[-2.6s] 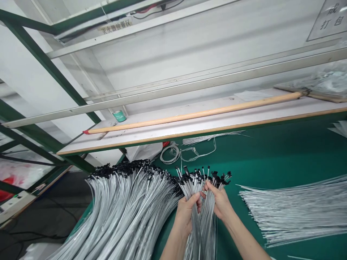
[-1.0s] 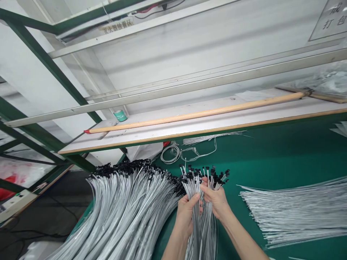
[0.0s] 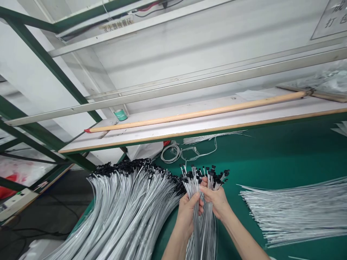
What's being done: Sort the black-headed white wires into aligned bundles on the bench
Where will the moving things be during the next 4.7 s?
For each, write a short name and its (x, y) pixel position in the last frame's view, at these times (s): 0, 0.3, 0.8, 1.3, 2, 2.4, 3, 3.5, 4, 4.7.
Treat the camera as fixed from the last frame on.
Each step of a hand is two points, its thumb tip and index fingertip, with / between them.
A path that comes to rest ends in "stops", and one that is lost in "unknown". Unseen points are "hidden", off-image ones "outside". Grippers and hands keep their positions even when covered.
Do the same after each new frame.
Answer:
right hand: (201, 184)/(204, 180) (199, 185)/(203, 181) (206, 181)/(207, 189) (200, 183)/(202, 183) (196, 184)/(201, 180) (202, 183)/(206, 182) (197, 186)/(198, 181) (202, 185)/(205, 184) (206, 185)/(205, 184) (199, 186)/(202, 183)

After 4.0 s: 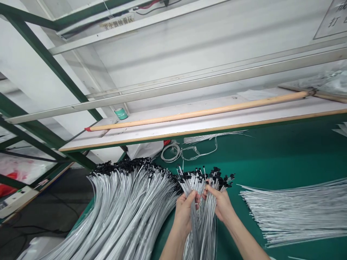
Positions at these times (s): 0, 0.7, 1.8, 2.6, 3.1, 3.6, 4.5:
left hand: (198, 190)/(198, 193) (202, 192)/(203, 192) (204, 199)/(202, 198) (204, 195)/(203, 197) (205, 196)/(205, 198) (197, 190)/(197, 194) (201, 191)/(202, 194)
right hand: (207, 184)/(206, 184) (199, 186)/(203, 183) (202, 182)/(203, 189) (200, 185)/(200, 189) (200, 186)/(205, 195) (207, 183)/(206, 192) (199, 186)/(200, 182)

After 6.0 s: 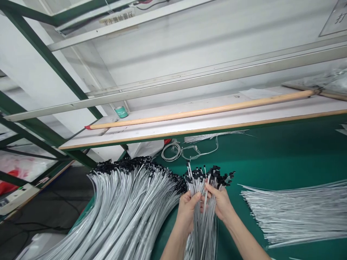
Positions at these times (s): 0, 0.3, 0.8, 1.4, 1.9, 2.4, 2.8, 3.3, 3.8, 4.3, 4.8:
left hand: (202, 191)/(203, 191) (203, 191)/(201, 194) (204, 193)/(204, 195) (201, 191)/(200, 193) (203, 192)/(200, 195) (205, 193)/(203, 194) (204, 194)/(200, 196) (208, 197)/(203, 199) (201, 192)/(200, 195) (203, 195)/(203, 196) (203, 193)/(204, 192)
right hand: (206, 182)/(205, 185) (202, 183)/(204, 184) (199, 184)/(203, 187) (203, 184)/(205, 182) (206, 183)/(205, 184) (201, 184)/(204, 180) (207, 183)/(208, 190) (200, 184)/(205, 189) (205, 183)/(207, 187) (197, 188)/(200, 190) (198, 189)/(202, 190)

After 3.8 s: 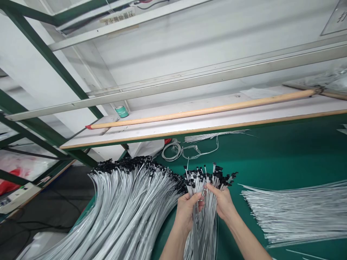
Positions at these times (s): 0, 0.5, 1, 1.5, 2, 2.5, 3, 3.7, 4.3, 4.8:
right hand: (206, 182)/(207, 187) (197, 187)/(201, 189) (199, 188)/(202, 190) (203, 187)/(205, 187) (199, 187)/(203, 184) (206, 184)/(207, 180) (201, 186)/(202, 182) (202, 183)/(204, 180) (203, 183)/(206, 178) (208, 183)/(209, 181)

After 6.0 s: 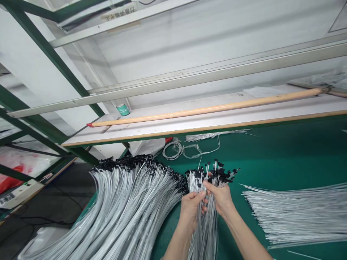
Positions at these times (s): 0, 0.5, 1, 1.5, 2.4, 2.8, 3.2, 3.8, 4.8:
left hand: (206, 190)/(205, 196) (205, 191)/(203, 198) (205, 190)/(199, 199) (205, 191)/(201, 198) (205, 191)/(205, 196) (200, 189)/(201, 195) (204, 191)/(204, 198) (201, 188)/(203, 194) (199, 187)/(204, 194)
right hand: (204, 181)/(207, 179) (201, 184)/(203, 183) (200, 183)/(204, 183) (202, 184)/(205, 180) (204, 182)/(209, 183) (208, 182)/(210, 189) (201, 183)/(205, 183) (207, 181)/(209, 189) (207, 183)/(207, 184)

